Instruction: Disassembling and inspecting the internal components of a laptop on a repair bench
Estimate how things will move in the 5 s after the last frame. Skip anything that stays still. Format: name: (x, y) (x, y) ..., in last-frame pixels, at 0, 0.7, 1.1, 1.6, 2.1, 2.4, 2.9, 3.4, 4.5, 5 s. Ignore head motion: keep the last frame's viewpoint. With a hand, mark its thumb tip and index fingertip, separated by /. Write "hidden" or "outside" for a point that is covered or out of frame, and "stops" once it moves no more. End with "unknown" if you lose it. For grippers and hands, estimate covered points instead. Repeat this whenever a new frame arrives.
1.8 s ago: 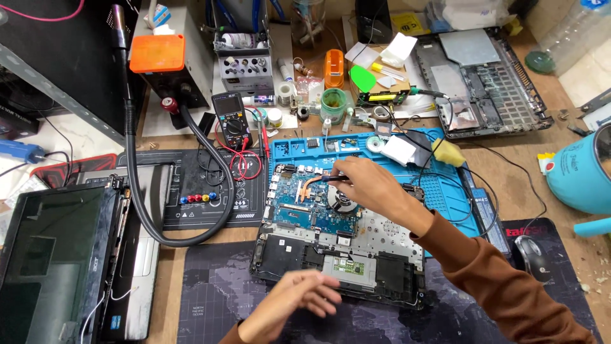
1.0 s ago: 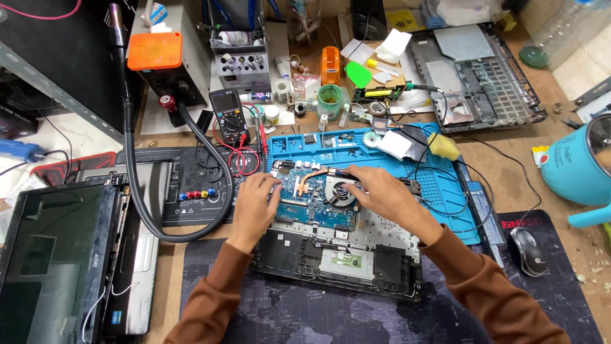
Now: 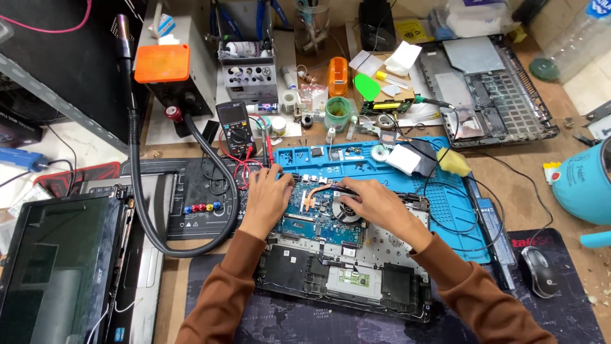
dark blue precision screwdriver: (344, 189) (344, 190) (345, 191) (345, 191) (345, 191) (344, 189) (343, 191) (343, 193) (408, 171) (424, 170)
left hand: (289, 188)/(288, 187) (282, 191)/(289, 184) (282, 190)/(289, 184) (293, 179)/(289, 177) (288, 181)/(286, 179) (291, 181)/(286, 181) (289, 179)/(288, 182) (292, 168)/(289, 170) (363, 211)/(361, 199) (360, 212)/(370, 200)
right hand: (345, 202)/(341, 192) (344, 200)/(341, 192) (344, 200)/(341, 193) (344, 199)/(341, 193) (346, 200)/(340, 193) (347, 199)/(340, 192) (346, 198)/(340, 191) (343, 201)/(338, 193) (403, 171)/(426, 152) (423, 169)/(446, 152)

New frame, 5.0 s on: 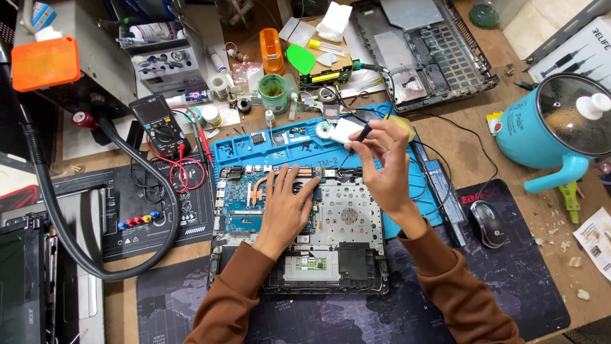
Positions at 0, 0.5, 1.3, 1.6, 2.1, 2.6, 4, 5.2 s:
dark blue precision screwdriver: (356, 143) (351, 146) (328, 156) (323, 152) (315, 153) (320, 157) (321, 160) (314, 152)
right hand: (356, 143)/(374, 122) (347, 147)/(370, 125) (324, 158)/(341, 138) (316, 150)/(333, 135) (310, 157)/(317, 147) (321, 148)/(334, 135) (319, 155)/(330, 137) (316, 156)/(318, 132)

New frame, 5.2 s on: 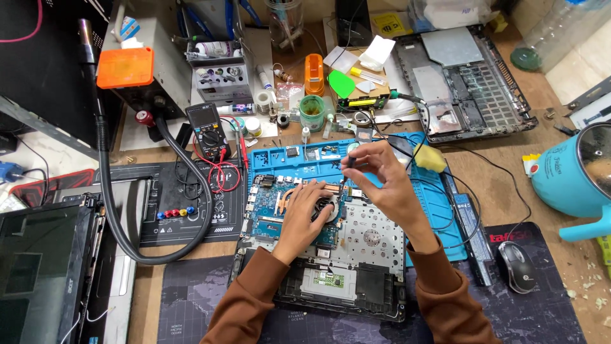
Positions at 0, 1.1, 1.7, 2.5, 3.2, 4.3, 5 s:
dark blue precision screwdriver: (347, 170) (399, 137) (421, 132) (425, 132) (425, 131) (396, 140) (390, 142)
left hand: (334, 205)/(333, 196) (317, 169)/(317, 171) (316, 165)/(323, 162) (317, 170)/(326, 168) (323, 168)/(332, 169) (322, 168)/(321, 165) (310, 169)/(315, 168)
right hand: (347, 174)/(353, 152) (413, 130)/(443, 111) (436, 124)/(470, 107) (446, 122)/(481, 105) (444, 122)/(479, 106) (410, 130)/(438, 112) (402, 134)/(430, 116)

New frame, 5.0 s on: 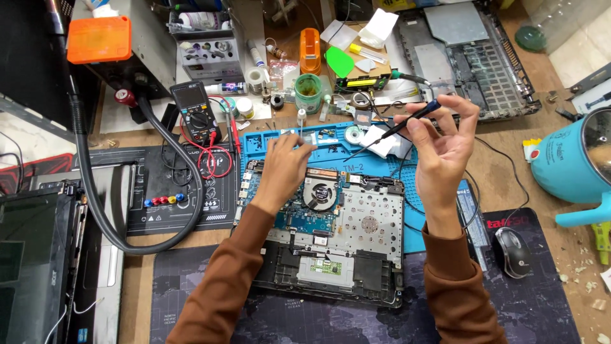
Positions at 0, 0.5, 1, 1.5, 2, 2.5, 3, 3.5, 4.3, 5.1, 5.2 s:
dark blue precision screwdriver: (398, 127) (319, 179) (313, 191) (304, 192) (304, 191) (305, 193) (304, 188) (302, 192) (299, 186) (316, 186) (322, 183)
left hand: (309, 154)/(314, 154) (293, 199)/(303, 192) (307, 208)/(306, 203) (308, 208)/(304, 207) (308, 208)/(304, 207) (308, 208)/(304, 208) (306, 209)/(303, 209) (306, 209)/(302, 206) (306, 209)/(303, 207) (307, 206)/(306, 205) (307, 206)/(306, 204)
right hand: (412, 119)/(443, 99) (325, 174)/(335, 156) (317, 189)/(325, 172) (308, 188)/(310, 181) (307, 191)/(307, 179) (309, 192)/(313, 181) (309, 191)/(308, 180) (302, 196)/(309, 182) (305, 195)/(306, 182) (325, 189)/(329, 170) (331, 186)/(339, 168)

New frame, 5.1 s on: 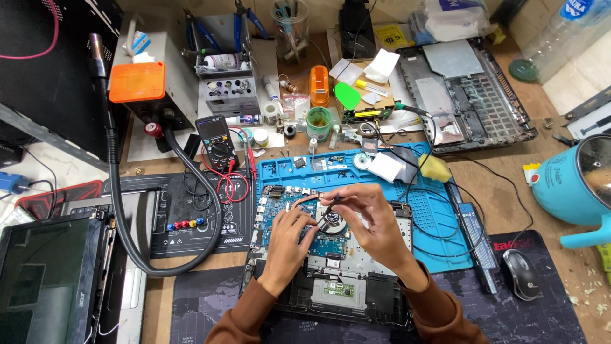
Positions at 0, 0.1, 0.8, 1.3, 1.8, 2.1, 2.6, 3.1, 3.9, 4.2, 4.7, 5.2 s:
dark blue precision screwdriver: (328, 209) (334, 206) (389, 178) (398, 170) (398, 170) (398, 170) (396, 171) (399, 171) (399, 172) (398, 173) (393, 177) (371, 211)
left hand: (317, 228)/(316, 227) (318, 227)/(317, 225) (312, 202)/(315, 199) (326, 178)/(324, 176) (326, 177)/(325, 173) (325, 177)/(325, 169) (322, 172)/(329, 170) (322, 176)/(329, 174) (322, 176)/(329, 173) (321, 176)/(328, 173) (322, 193)/(320, 193) (322, 211)/(326, 207)
right hand: (336, 212)/(340, 195) (342, 209)/(349, 193) (398, 176)/(420, 158) (409, 169)/(431, 151) (406, 170)/(428, 151) (407, 170)/(428, 150) (406, 171)/(427, 151) (408, 170)/(430, 151) (408, 171)/(431, 151) (406, 171)/(429, 153) (393, 183)/(394, 160) (367, 221)/(360, 212)

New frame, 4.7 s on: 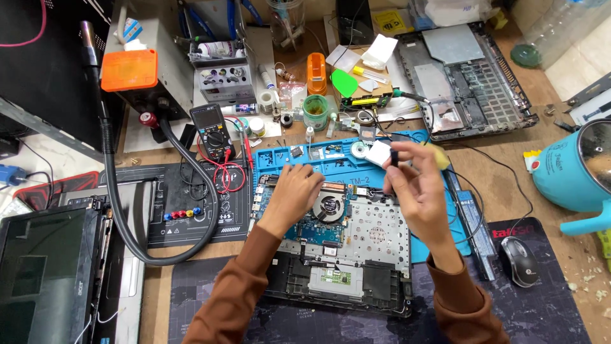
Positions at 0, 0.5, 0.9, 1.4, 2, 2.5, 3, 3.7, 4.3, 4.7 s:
dark blue precision screwdriver: (393, 164) (371, 200) (342, 217) (356, 215) stops
left hand: (321, 183)/(320, 183) (322, 201)/(326, 197) (323, 223)/(325, 222) (342, 222)/(343, 221) stops
right hand: (393, 170)/(394, 147) (367, 210)/(360, 201) (344, 223)/(344, 224) (358, 223)/(357, 224) (360, 223)/(355, 216) (360, 224)/(356, 212) stops

